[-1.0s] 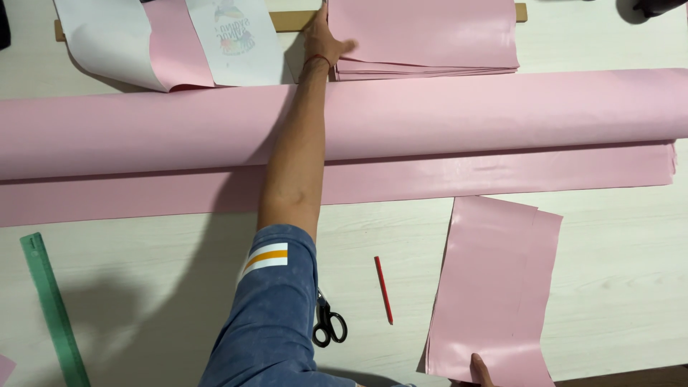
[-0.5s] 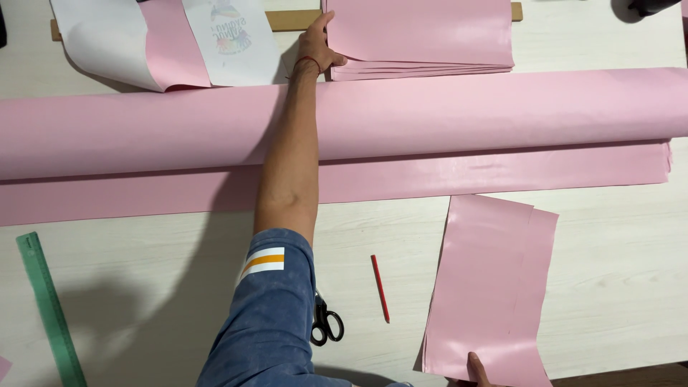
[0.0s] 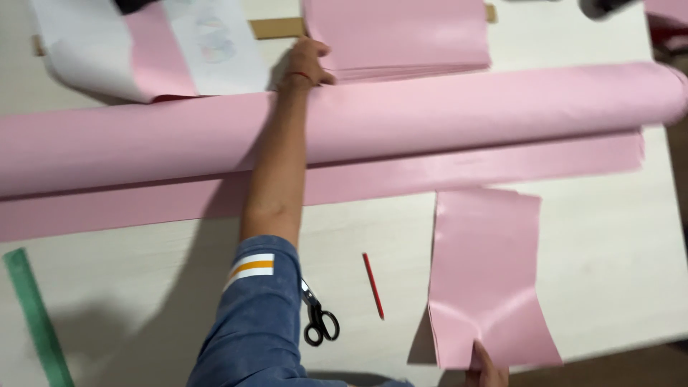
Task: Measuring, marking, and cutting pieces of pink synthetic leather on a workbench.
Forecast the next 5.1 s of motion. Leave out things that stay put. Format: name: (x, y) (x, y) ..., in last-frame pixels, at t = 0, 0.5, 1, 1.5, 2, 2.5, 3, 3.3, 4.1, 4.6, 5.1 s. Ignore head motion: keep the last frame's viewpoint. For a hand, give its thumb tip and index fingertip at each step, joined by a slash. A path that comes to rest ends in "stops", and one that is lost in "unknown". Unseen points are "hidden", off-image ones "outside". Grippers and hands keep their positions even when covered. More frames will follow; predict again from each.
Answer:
cut pink leather pieces: (487, 279) (484, 287) (541, 243) (477, 2) (424, 3) (433, 2) stops
plain white-backed leather sheet: (86, 52) (86, 52) (86, 52) (86, 52) (86, 52) (86, 52) (86, 52) (90, 21) outside (125, 11) (111, 36)
white sheet with printed design: (217, 43) (217, 43) (217, 43) (217, 43) (217, 43) (229, 34) (237, 16) stops
left hand: (333, 81)/(327, 49) (320, 75)/(321, 67) (319, 81)/(320, 64) (325, 78)/(327, 64) (333, 80)/(330, 60) (278, 78)/(248, 65) (268, 78)/(249, 45) (191, 50)/(192, 20) (133, 42)/(140, 55) (174, 69)/(144, 79) (188, 69)/(140, 33)
right hand: (481, 348)/(482, 338) (481, 357)/(486, 352) (523, 340)/(505, 332) (470, 69)/(460, 61) (440, 48)/(427, 63) (475, 226)/(458, 217) (422, 248)/(410, 241) (427, 247)/(413, 241) (430, 245)/(415, 238) stops

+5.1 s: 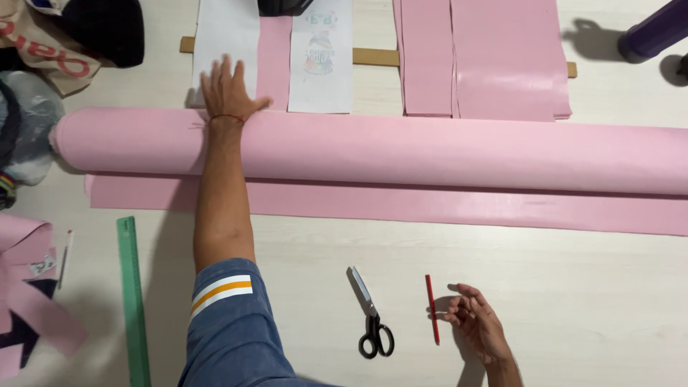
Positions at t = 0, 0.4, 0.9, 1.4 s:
roll of pink synthetic leather: (398, 151) (416, 179) (457, 322) (473, 370)
left hand: (269, 97)/(236, 64) (330, 148)/(305, 125) (323, 246)/(294, 194) (352, 286)/(350, 217)
right hand: (473, 296)/(458, 285) (466, 296)/(454, 283) (458, 308)/(449, 294) (411, 331)/(418, 302)

